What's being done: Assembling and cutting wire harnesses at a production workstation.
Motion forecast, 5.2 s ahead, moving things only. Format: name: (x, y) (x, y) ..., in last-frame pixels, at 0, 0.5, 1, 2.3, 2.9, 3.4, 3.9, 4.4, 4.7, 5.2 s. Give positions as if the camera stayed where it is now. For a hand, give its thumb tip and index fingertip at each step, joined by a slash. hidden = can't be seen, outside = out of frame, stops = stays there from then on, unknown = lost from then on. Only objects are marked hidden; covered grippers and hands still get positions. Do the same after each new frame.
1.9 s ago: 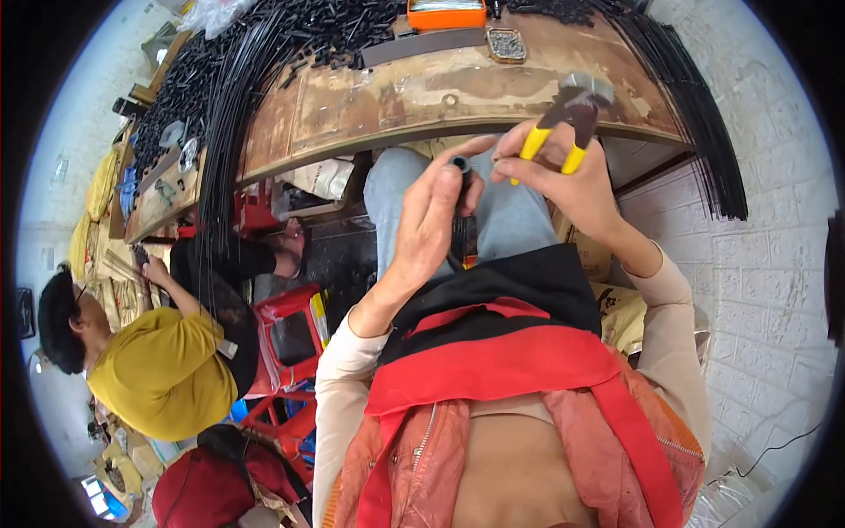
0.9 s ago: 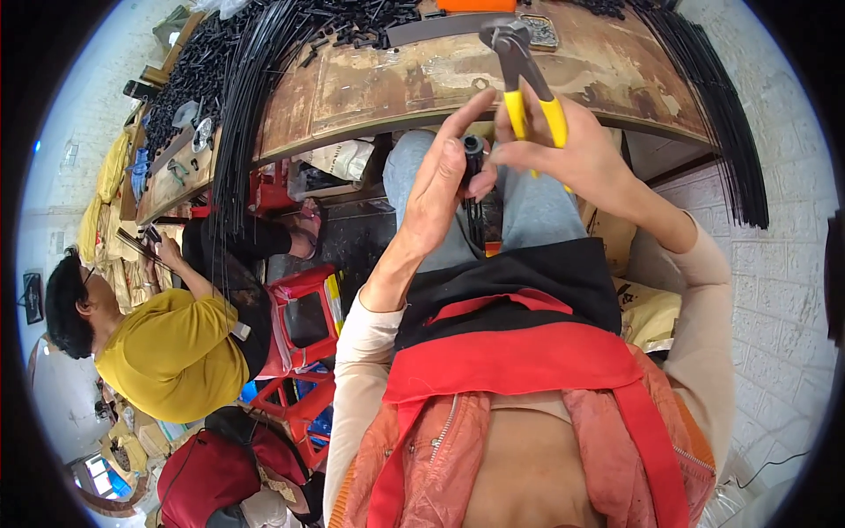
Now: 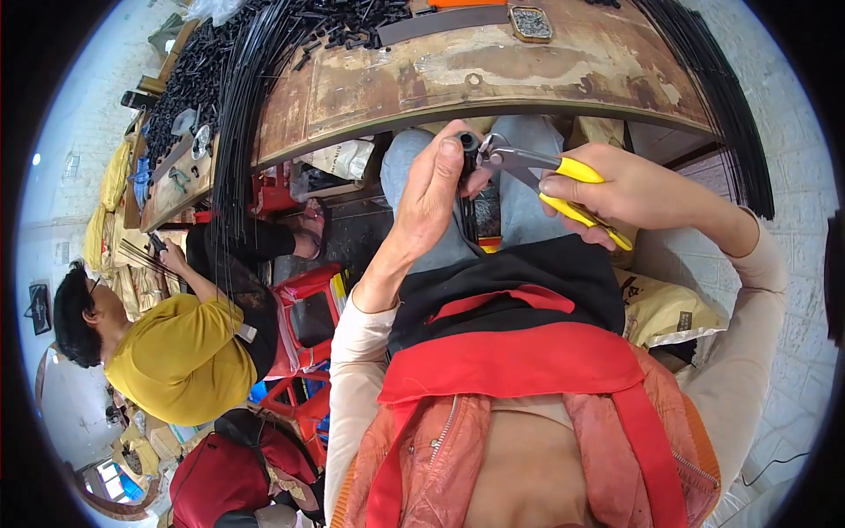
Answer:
yellow-handled pliers: (554, 180) (570, 175) (612, 68) (626, 87) stops
black rib assembly with plastic hub: (467, 185) (495, 190) (176, 141) hidden hidden hidden hidden hidden hidden hidden
bundle of black hinged ribs: hidden hidden hidden (717, 2) hidden outside (402, 57) (423, 39) (383, 21) (327, 9)
left hand: (450, 139)/(486, 159) (476, 139)/(511, 153) (89, 75)/(126, 54) (409, 197)/(408, 170) outside (435, 14)/(474, 21) (416, 83)/(439, 83) (418, 74)/(454, 92) (391, 14)/(403, 6) (339, 15)/(356, 8)
right hand: (549, 197)/(557, 208) (569, 196)/(562, 188) (607, 80)/(614, 71) outside/(712, 10) unknown

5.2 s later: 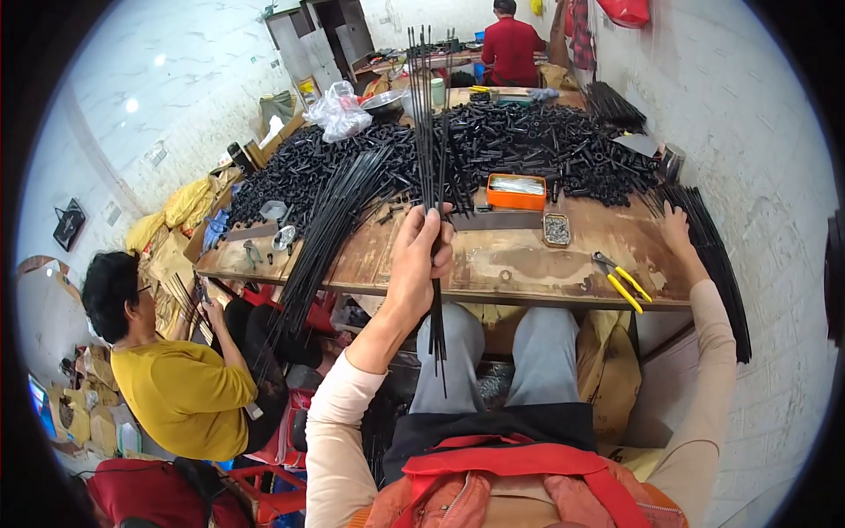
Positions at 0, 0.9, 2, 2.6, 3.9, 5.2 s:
bundle of black hinged ribs: (432, 205) (514, 270) (486, 273) (492, 249) (496, 275) (511, 325)
left hand: (438, 213)/(448, 209) (502, 233)/(533, 238) (446, 200)/(466, 211) (484, 252)/(491, 238) (463, 253)/(462, 227) (516, 373)/(521, 365)
right hand: (658, 214)/(666, 205) (516, 150)/(485, 162) (480, 303)/(474, 300) (492, 293)/(487, 275) (491, 287)/(483, 282) (530, 253)/(513, 246)

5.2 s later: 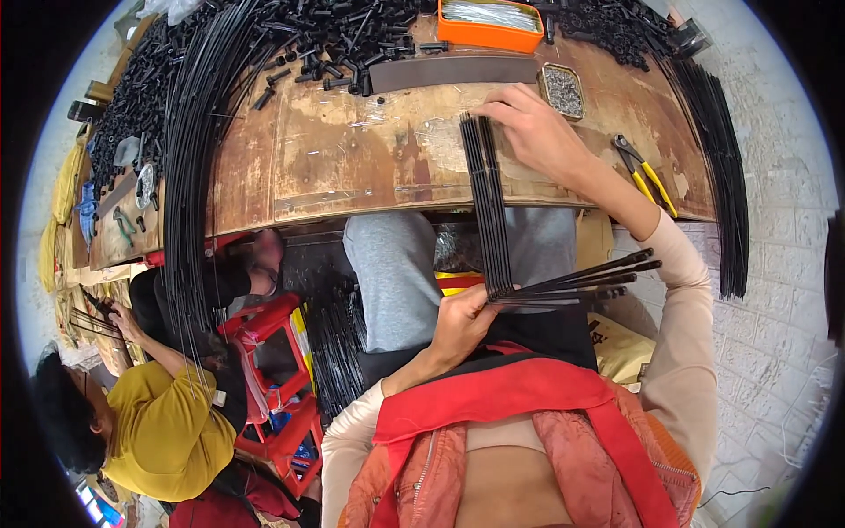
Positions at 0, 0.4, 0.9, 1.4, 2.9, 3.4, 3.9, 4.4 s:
bundle of black hinged ribs: (494, 238) (498, 246) (500, 248) (505, 251) (457, 269) (402, 412) (565, 325) (613, 268)
left hand: (504, 301)/(510, 288) (512, 309)/(518, 292) (511, 306)/(519, 290) (512, 311)/(522, 295) (481, 285)/(492, 272) (468, 409)/(475, 398) (586, 365)/(575, 275) (654, 269)/(630, 224)
right hand: (514, 122)/(486, 111) (514, 125)/(489, 115) (510, 123)/(487, 116) (505, 122)/(485, 116) (619, 280)/(613, 281) (444, 183)/(445, 180) (560, 329)/(550, 321) (695, 114)/(694, 113)

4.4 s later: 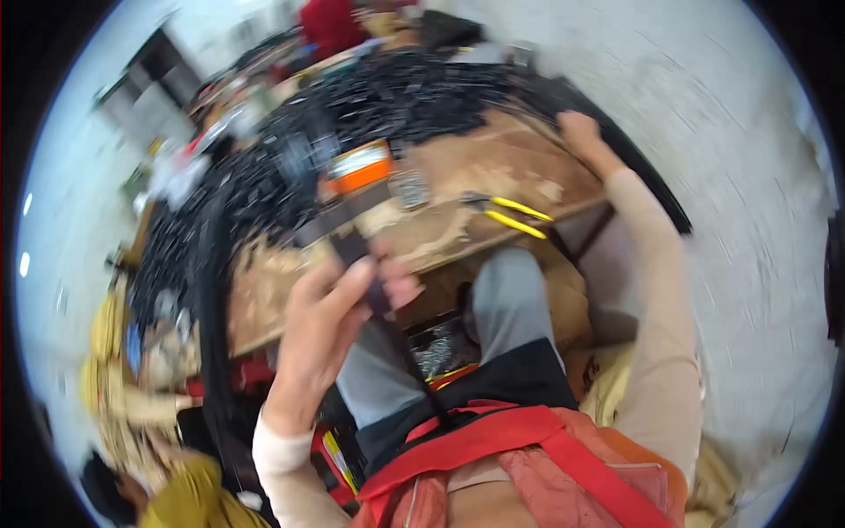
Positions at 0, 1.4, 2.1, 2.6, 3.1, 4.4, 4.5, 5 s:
bundle of black hinged ribs: (363, 271) (313, 267) (348, 263) (320, 254) (326, 244) (327, 280) stops
left hand: (367, 257)/(389, 246) (275, 252)/(322, 238) (331, 290)/(332, 270) (333, 284)/(333, 258) (330, 266)/(328, 242) (311, 245)/(314, 229) stops
right hand: (566, 124)/(567, 123) (283, 263)/(277, 255) (360, 300)/(353, 294) (362, 186)/(359, 184) (374, 148)/(373, 147) (364, 231)/(313, 228) (367, 234)/(311, 227) (362, 223)/(314, 221)

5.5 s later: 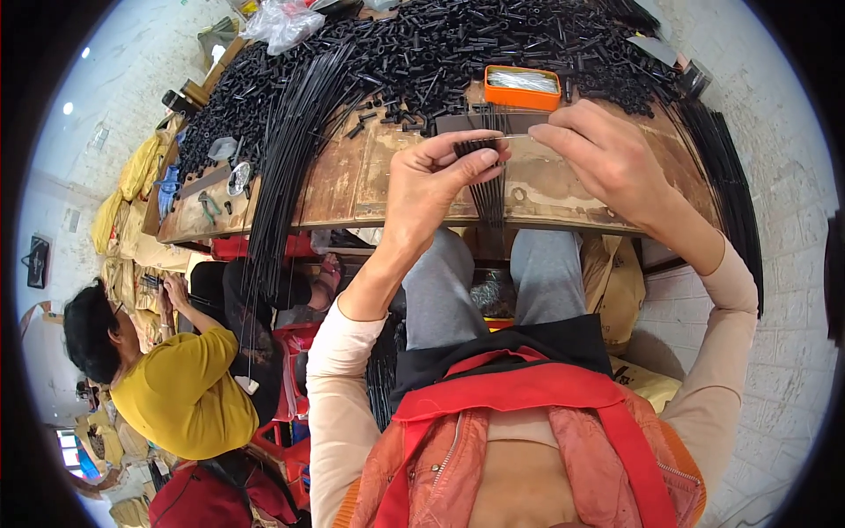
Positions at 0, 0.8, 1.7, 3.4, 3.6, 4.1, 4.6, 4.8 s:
bundle of black hinged ribs: (487, 198) (490, 196) hidden (492, 193) (492, 195) (492, 188) (491, 224) (493, 226)
thin silver wire: (510, 136) (495, 175) hidden (526, 246) (526, 252) (515, 236) (493, 365) (490, 371)
left hand: (486, 154)/(494, 135) (498, 234)/(509, 185) unknown
right hand: (564, 148)/(541, 127) (543, 115)/(537, 104) (521, 116)/(505, 106) (522, 113)/(516, 109) (521, 114)/(515, 109) (525, 82)/(522, 78) (514, 106)/(502, 101) (518, 116)/(502, 112)

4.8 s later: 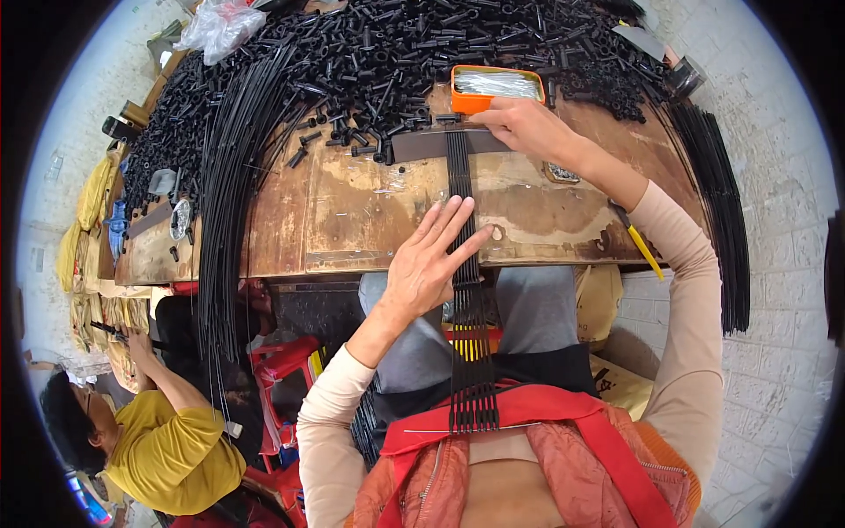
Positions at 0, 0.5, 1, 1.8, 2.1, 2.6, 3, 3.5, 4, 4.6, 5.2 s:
bundle of black hinged ribs: (466, 267) (464, 270) (465, 272) (466, 272) (466, 273) (466, 263) (476, 240) (559, 323) (584, 323) (497, 284) (480, 273)
thin silver wire: (473, 429) (472, 436) (470, 436) (471, 435) (473, 434) (470, 391) hidden hidden hidden hidden hidden
thin silver wire: (467, 124) (463, 130) (462, 130) (459, 129) (455, 129) (462, 130) hidden hidden hidden hidden (466, 266)
left hand: (455, 262)/(491, 227) (442, 263)/(490, 227) (443, 263)/(490, 228) (444, 262)/(490, 228) (443, 263)/(490, 227) (435, 287)/(466, 222) (474, 168)/(485, 153) (560, 299)/(561, 311) (531, 286)/(549, 253) (493, 369)/(494, 348) (436, 71)/(436, 57)
right hand: (492, 127)/(472, 122) (489, 131)/(470, 124) (490, 130)/(469, 122) (478, 124)/(471, 119) (467, 126)/(456, 111) (486, 126)/(472, 93) (479, 285)/(463, 272) (735, 59)/(680, 4) (671, 132)/(613, 196) (491, 311)/(484, 325) (463, 291)/(468, 286)

